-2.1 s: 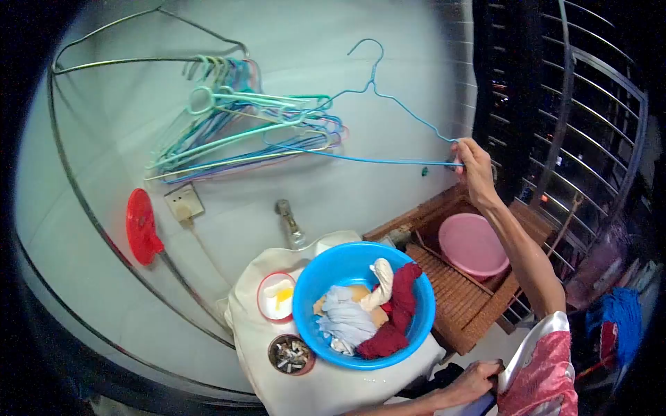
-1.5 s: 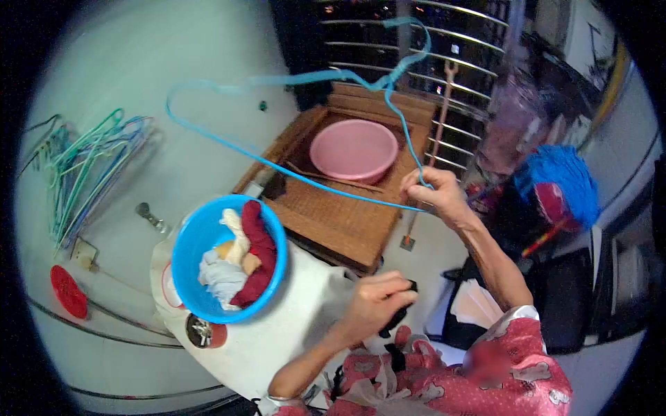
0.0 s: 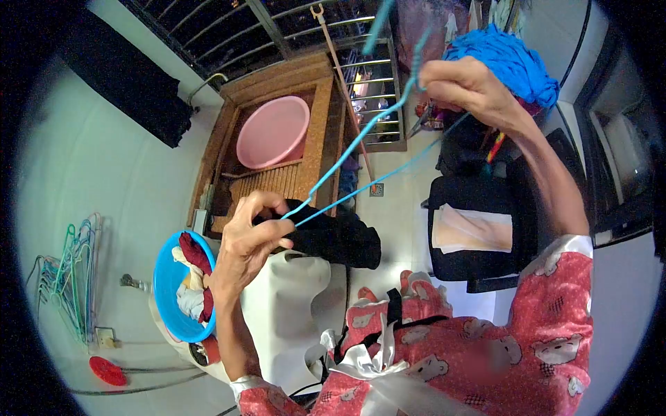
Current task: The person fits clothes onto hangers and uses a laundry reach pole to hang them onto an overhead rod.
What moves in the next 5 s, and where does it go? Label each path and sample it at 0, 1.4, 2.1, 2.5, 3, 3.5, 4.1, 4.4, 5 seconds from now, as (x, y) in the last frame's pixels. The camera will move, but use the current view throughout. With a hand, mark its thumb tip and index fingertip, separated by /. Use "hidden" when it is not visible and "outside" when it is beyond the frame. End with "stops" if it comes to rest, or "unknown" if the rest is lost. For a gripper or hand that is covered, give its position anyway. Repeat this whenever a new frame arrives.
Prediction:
blue wire hanger: (380, 130) (273, 125) (275, 162) (288, 148) (272, 168) (267, 147) (269, 124) (260, 125) (244, 90)
black trousers: (333, 237) (291, 226) (322, 193) (315, 205) (287, 218) (279, 178) (306, 119) (300, 115) (277, 107)
pink laundry reach pole: (343, 88) (343, 88) (343, 88) (343, 88) (343, 88) (343, 88) (343, 88) (340, 71) (376, 55)
left hand: (296, 245)/(291, 229) (191, 211)/(175, 187) (230, 222)/(225, 208) (255, 207)/(250, 190) (247, 240)/(239, 232) (246, 200)/(243, 197) (232, 135)/(228, 138) (223, 129)/(216, 132) (206, 128)/(206, 131)
right hand: (425, 90)/(419, 94) (404, 188)/(396, 171) (386, 109)/(367, 103) (297, 154)/(304, 144) (276, 160)/(285, 146) (265, 140)/(272, 130) (344, 67)/(348, 63) (335, 69)/(339, 66) (361, 71)/(360, 72)

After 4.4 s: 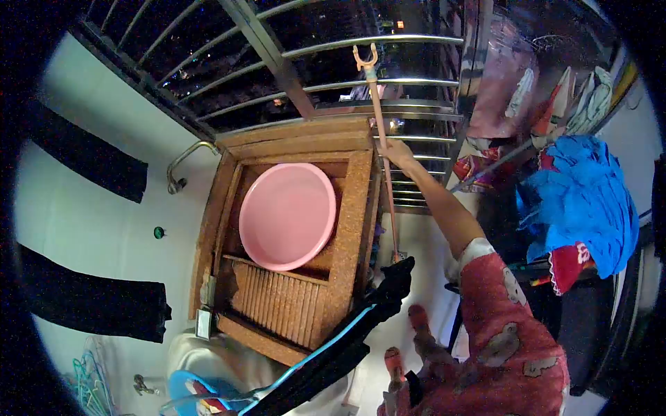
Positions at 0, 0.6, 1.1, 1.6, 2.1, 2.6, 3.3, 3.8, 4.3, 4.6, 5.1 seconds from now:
blue wire hanger: (281, 381) (234, 386) hidden hidden hidden hidden hidden hidden hidden hidden hidden
black trousers: (338, 352) (303, 413) outside outside hidden hidden hidden hidden hidden hidden hidden
pink laundry reach pole: (383, 151) (471, 222) outside outside outside outside hidden hidden hidden hidden hidden
left hand: outside/(228, 413) (211, 408)/(212, 406) outside unknown
right hand: (377, 151)/(383, 143) (443, 256)/(437, 248) outside outside outside outside unknown

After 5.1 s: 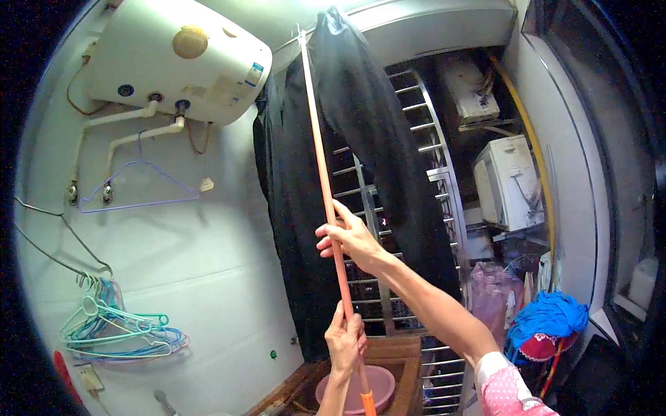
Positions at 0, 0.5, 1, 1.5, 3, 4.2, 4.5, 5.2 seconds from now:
blue wire hanger: (300, 36) (294, 42) (288, 54) (283, 60) hidden hidden hidden hidden
black trousers: (349, 146) (335, 156) (331, 154) (327, 330) stops
pink laundry reach pole: (333, 229) (324, 227) (310, 233) (309, 242) (427, 356) (441, 355) (439, 361) (439, 361)
left hand: (358, 315)/(350, 299) (334, 266)/(336, 253) (312, 261)/(320, 252) (312, 266)/(320, 262) outside (398, 410)/(394, 410) (384, 407)/(378, 405) outside
right hand: (326, 227)/(330, 200) (310, 184)/(310, 168) (296, 183)/(301, 166) (291, 191)/(295, 172) (445, 352)/(446, 352) (451, 347)/(452, 345) (455, 353)/(461, 355) (277, 415)/(266, 410)

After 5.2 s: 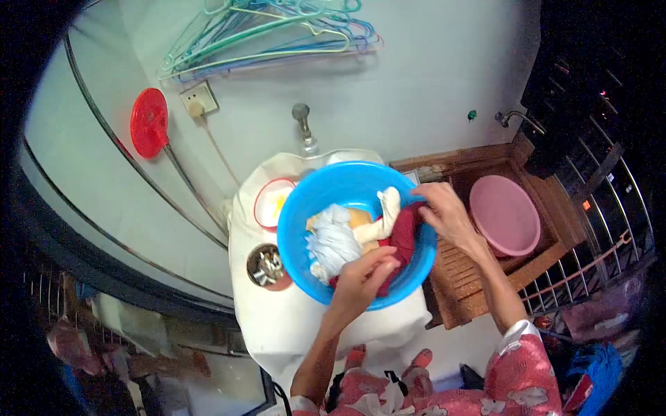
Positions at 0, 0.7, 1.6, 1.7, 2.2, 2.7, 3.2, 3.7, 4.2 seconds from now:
dark red garment: (401, 244) (386, 257) (479, 300) (501, 320) (520, 352) (519, 367) (499, 367) (515, 364) (525, 357)
left hand: (391, 266)/(392, 252) (318, 274)/(321, 269) (511, 318)/(509, 292) (533, 347)/(530, 324) (533, 364)/(538, 345) (530, 357)/(537, 353) (531, 358)/(538, 355) (526, 379)/(534, 367) (515, 354)/(531, 336)
right hand: (428, 211)/(420, 195) (407, 222)/(388, 204) (503, 395)/(527, 358) (526, 389)/(551, 348) (585, 359)/(584, 347) (582, 375)/(598, 359) (551, 392)/(556, 380) (567, 387)/(566, 383) (584, 384)/(584, 376)

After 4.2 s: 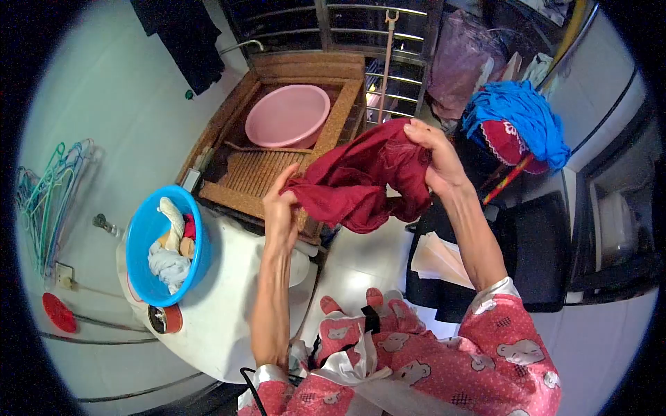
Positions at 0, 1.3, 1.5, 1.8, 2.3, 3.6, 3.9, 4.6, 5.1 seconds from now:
dark red garment: (362, 179) (372, 180) (372, 181) (364, 189) (393, 196) (381, 222) (373, 206) (364, 208) (329, 234)
left hand: (297, 196)/(298, 168) (335, 152)/(332, 141) (329, 168)/(321, 141) (311, 193)/(313, 175) (353, 204)/(359, 194) (363, 228)/(364, 218) (319, 182)/(325, 170) (335, 211)/(334, 216) (309, 212)/(323, 218)
right hand: (407, 128)/(398, 125) (425, 115)/(419, 114) (412, 118)/(407, 110) (417, 135)/(414, 128) (422, 205)/(417, 204) (427, 210)/(422, 206) (428, 165)/(420, 166) (393, 183)/(388, 179) (346, 198)/(345, 191)

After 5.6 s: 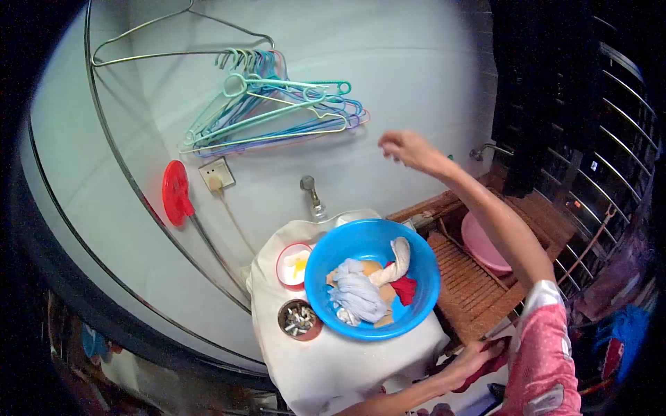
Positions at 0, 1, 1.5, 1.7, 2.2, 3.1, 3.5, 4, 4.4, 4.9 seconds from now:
dark red garment: (487, 366) (452, 371) (470, 370) (476, 373) (504, 370) (529, 367) (545, 374) (552, 372) (541, 369) (534, 375)
blue wire hanger: hidden (265, 74) (395, 125) (441, 170) (532, 297) (575, 362) (571, 366) (561, 365) (576, 370) (541, 365)
left hand: (502, 345)/(503, 352) (466, 340)/(474, 339) (484, 354)/(487, 364) (488, 354)/(489, 364) (512, 346)/(512, 351) (532, 352)/(527, 347) (552, 362)/(551, 355) (553, 370)/(554, 362) (563, 366)/(564, 353) (521, 358)/(532, 336)
right hand: (386, 146)/(385, 149) (333, 85)/(333, 97) (466, 150)/(461, 161) (508, 205)/(501, 215) (543, 337)/(538, 334) (579, 357)/(579, 353) (564, 364)/(564, 360) (537, 380)/(541, 369) (548, 379)/(551, 368) (564, 366)/(561, 361)

